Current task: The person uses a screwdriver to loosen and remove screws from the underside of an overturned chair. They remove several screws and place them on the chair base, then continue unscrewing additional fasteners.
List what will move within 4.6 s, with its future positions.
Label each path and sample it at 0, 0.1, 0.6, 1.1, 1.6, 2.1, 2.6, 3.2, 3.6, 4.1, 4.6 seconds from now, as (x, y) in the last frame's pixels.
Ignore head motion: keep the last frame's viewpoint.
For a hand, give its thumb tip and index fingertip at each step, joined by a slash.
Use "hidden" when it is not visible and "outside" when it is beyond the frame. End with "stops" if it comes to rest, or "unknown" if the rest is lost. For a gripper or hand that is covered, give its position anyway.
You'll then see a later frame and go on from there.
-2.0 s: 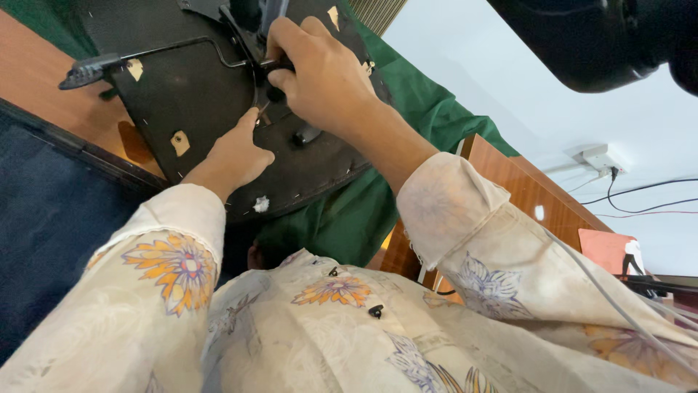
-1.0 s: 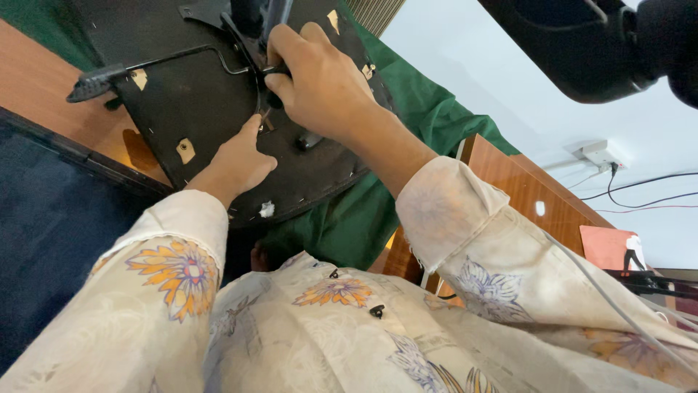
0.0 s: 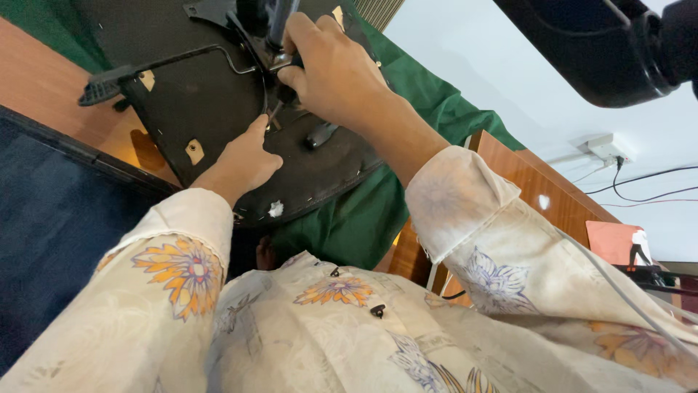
black-handled screwdriver: (286, 93) (284, 91) (282, 92) (286, 72) (292, 72) (286, 79) (286, 82) (285, 90) (285, 89) stops
left hand: (275, 162)/(259, 114) (272, 162)/(258, 114) (291, 131)/(270, 102) (287, 90)/(286, 77) (300, 91)/(289, 71) (293, 97)/(284, 80) (298, 98)/(289, 89) (292, 119)/(284, 101) (280, 138)/(274, 105) (280, 147)/(272, 110) (279, 147)/(270, 103)
right hand: (287, 76)/(296, 45) (293, 81)/(296, 46) (279, 80)/(287, 53) (288, 83)/(289, 49) (300, 82)/(294, 44) (292, 84)/(287, 54) (289, 84)/(290, 46) (278, 75)/(283, 41) (291, 87)/(285, 57) (290, 87)/(277, 53) (283, 79)/(275, 45)

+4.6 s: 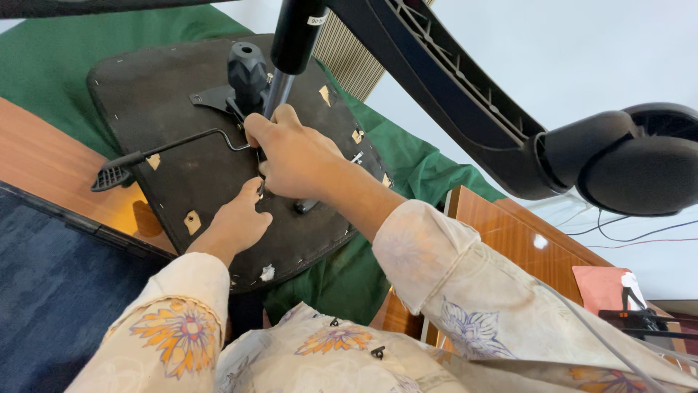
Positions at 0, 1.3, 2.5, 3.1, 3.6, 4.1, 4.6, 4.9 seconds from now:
black-handled screwdriver: (264, 175) (270, 172) (277, 155) (286, 159) (287, 162) (287, 162) (266, 177) (260, 191)
left hand: (265, 217)/(256, 178) (264, 219)/(260, 180) (277, 345)/(273, 347) (282, 349)/(276, 349) (290, 344)/(287, 344) (293, 337)/(288, 328) (253, 221)/(244, 200) (255, 226)/(243, 185)
right hand: (266, 168)/(258, 144) (273, 167)/(267, 143) (291, 162)/(273, 140) (298, 160)/(287, 138) (305, 160)/(290, 136) (304, 162)/(287, 139) (264, 164)/(267, 142) (271, 174)/(254, 147)

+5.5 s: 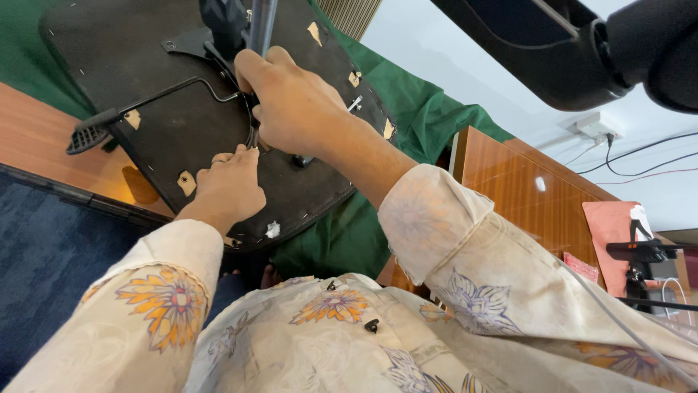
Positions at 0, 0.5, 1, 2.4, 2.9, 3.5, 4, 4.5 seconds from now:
left hand: (248, 189)/(250, 149) (245, 188)/(245, 153) (242, 189)/(245, 158) (235, 193)/(236, 154) (243, 188)/(245, 157) (248, 173)/(240, 151) (246, 172)/(246, 161) (246, 173)/(244, 162)
right hand: (260, 113)/(252, 88) (248, 105)/(241, 81) (264, 106)/(250, 79) (254, 111)/(262, 83) (275, 118)/(257, 86) (258, 120)/(261, 87) stops

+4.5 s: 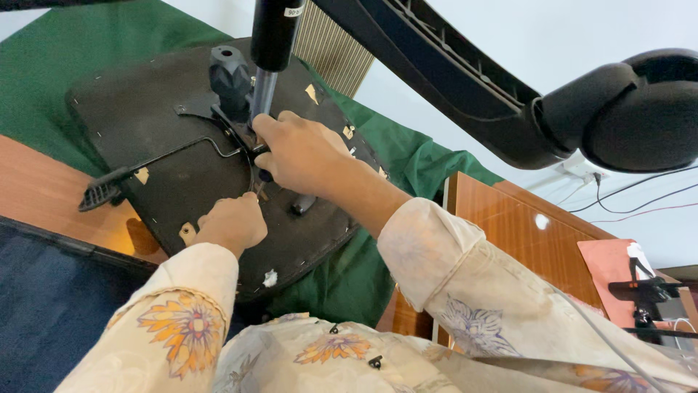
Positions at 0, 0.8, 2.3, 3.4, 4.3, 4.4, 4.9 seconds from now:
left hand: (250, 217)/(247, 206) (250, 219)/(249, 204) (249, 224)/(245, 203) (241, 225)/(250, 196) stops
right hand: (265, 165)/(266, 137) (275, 166)/(269, 135) (281, 167)/(271, 144) (264, 164)/(277, 141) stops

